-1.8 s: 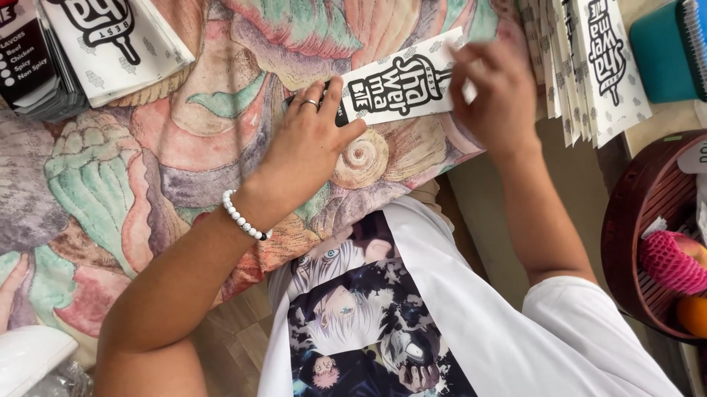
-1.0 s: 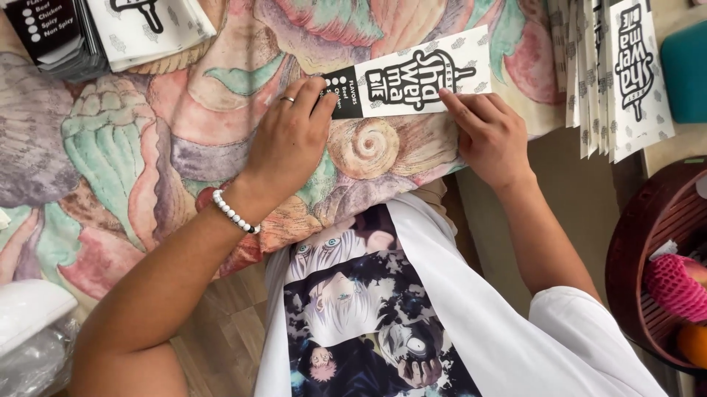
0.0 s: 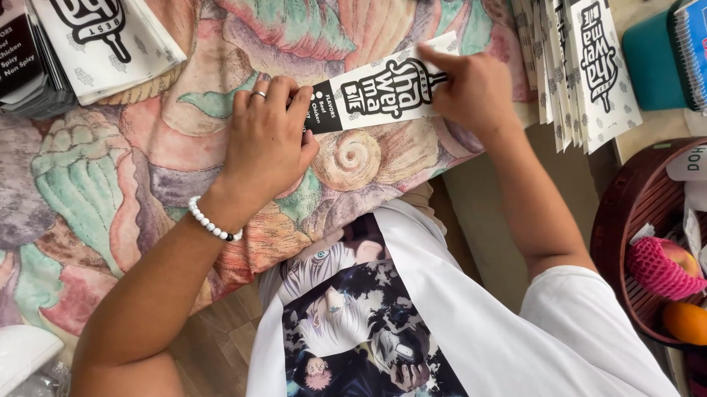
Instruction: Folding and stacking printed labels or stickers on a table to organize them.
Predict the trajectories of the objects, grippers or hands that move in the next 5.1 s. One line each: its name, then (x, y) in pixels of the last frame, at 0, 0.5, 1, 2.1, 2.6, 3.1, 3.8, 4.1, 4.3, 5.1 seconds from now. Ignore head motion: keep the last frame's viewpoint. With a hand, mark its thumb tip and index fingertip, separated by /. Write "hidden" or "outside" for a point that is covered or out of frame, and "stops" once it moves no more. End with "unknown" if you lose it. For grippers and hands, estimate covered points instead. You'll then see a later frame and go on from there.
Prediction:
black-and-white shawarma wrapper: (370, 95) (377, 90) (379, 94) (375, 92) (374, 92) (410, 61) hidden hidden hidden hidden
stack of black-and-white shawarma wrappers: (590, 44) (590, 44) (604, 32) (634, 32) (610, 19) outside (474, 30) (448, 31) (452, 49) (388, 24)
left hand: (309, 130)/(305, 93) (312, 130)/(309, 92) (313, 132)/(309, 93) (304, 129)/(285, 94) (293, 110)/(283, 77) outside (468, 42)/outside (446, 63)/outside (451, 64)/outside (342, 27)/(346, 7)
right hand: (456, 83)/(416, 59) (541, 23)/outside (549, 37)/outside outside unknown

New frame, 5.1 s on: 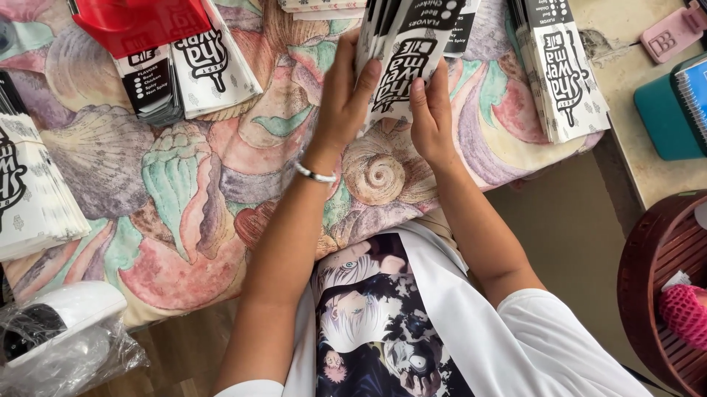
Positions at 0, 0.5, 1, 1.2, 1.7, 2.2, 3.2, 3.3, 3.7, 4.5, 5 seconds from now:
stack of black-and-white shawarma wrappers: (405, 53) (404, 58) (391, 52) (376, 51) (363, 49) (367, 55) (393, 51) (394, 50) (397, 58) (408, 63) (407, 65)
left hand: (378, 63)/(383, 53) (377, 67)/(376, 72) (396, 65)/(375, 45) (378, 45)/(369, 32) (362, 44)/(358, 39) (367, 47)/(356, 36) (338, 47)/(358, 23) (341, 46)/(358, 23) (358, 48)/(381, 50) (381, 78)/(392, 74) (386, 87)/(378, 70)
right hand: (417, 80)/(425, 44) (427, 72)/(410, 78) (413, 73)/(421, 59) (354, 114)/(387, 54) (361, 108)/(389, 53) (392, 85)/(389, 61) (402, 87)/(423, 46) (409, 88)/(420, 49) (407, 87)/(413, 52) (417, 91)/(422, 69) (415, 90)/(417, 71)

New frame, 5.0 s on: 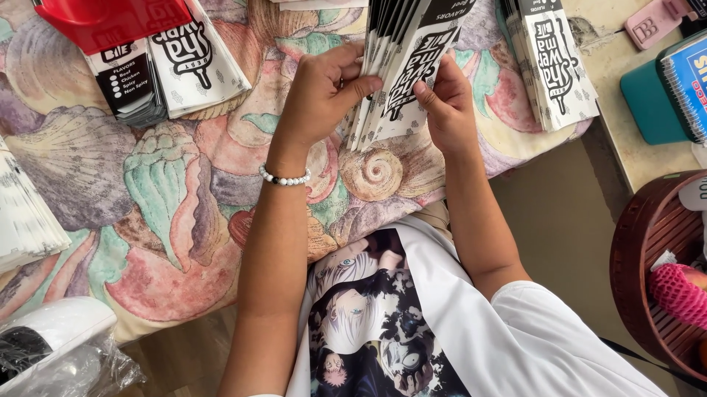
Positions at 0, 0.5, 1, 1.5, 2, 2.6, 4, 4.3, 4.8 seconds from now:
stack of black-and-white shawarma wrappers: (407, 57) (408, 58) (405, 59) (401, 63) (383, 54) (384, 108) (376, 101) stops
left hand: (387, 81)/(377, 64) (391, 86)/(388, 43) (381, 76)/(384, 50) (377, 87)/(384, 58) (394, 70)/(371, 49) (338, 140)/(346, 112) (330, 123)/(335, 129) (327, 125)/(329, 129) (324, 123)/(337, 129)
right hand: (414, 83)/(416, 63) (414, 79)/(415, 54) (414, 80)/(415, 59) (408, 83)/(410, 50) (405, 74)/(406, 25) (401, 91)/(377, 64) (365, 122)/(375, 130) (373, 120)/(376, 128) (423, 121)/(424, 125)

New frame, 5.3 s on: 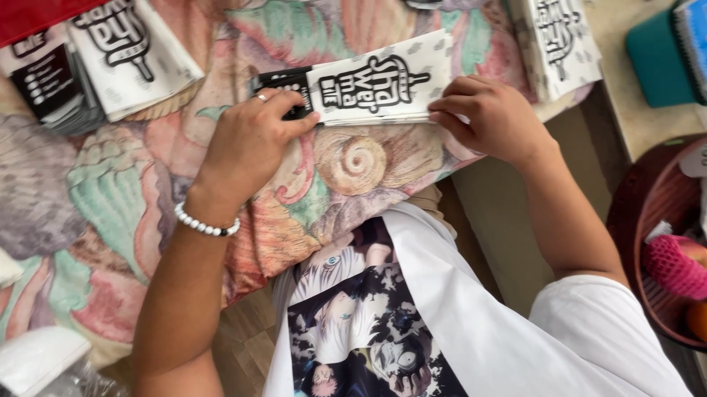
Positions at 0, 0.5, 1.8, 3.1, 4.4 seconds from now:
stack of black-and-white shawarma wrappers: (353, 86) (357, 86) (352, 94) (360, 92) (364, 101)
left hand: (291, 122)/(309, 129) (291, 127)/(302, 112) (297, 133)/(291, 111) (303, 141)/(331, 120) (313, 138)/(305, 81)
right hand: (435, 115)/(438, 112) (425, 121)/(431, 114) (397, 129)/(362, 39) (422, 128)/(425, 127) (372, 149)/(347, 51)

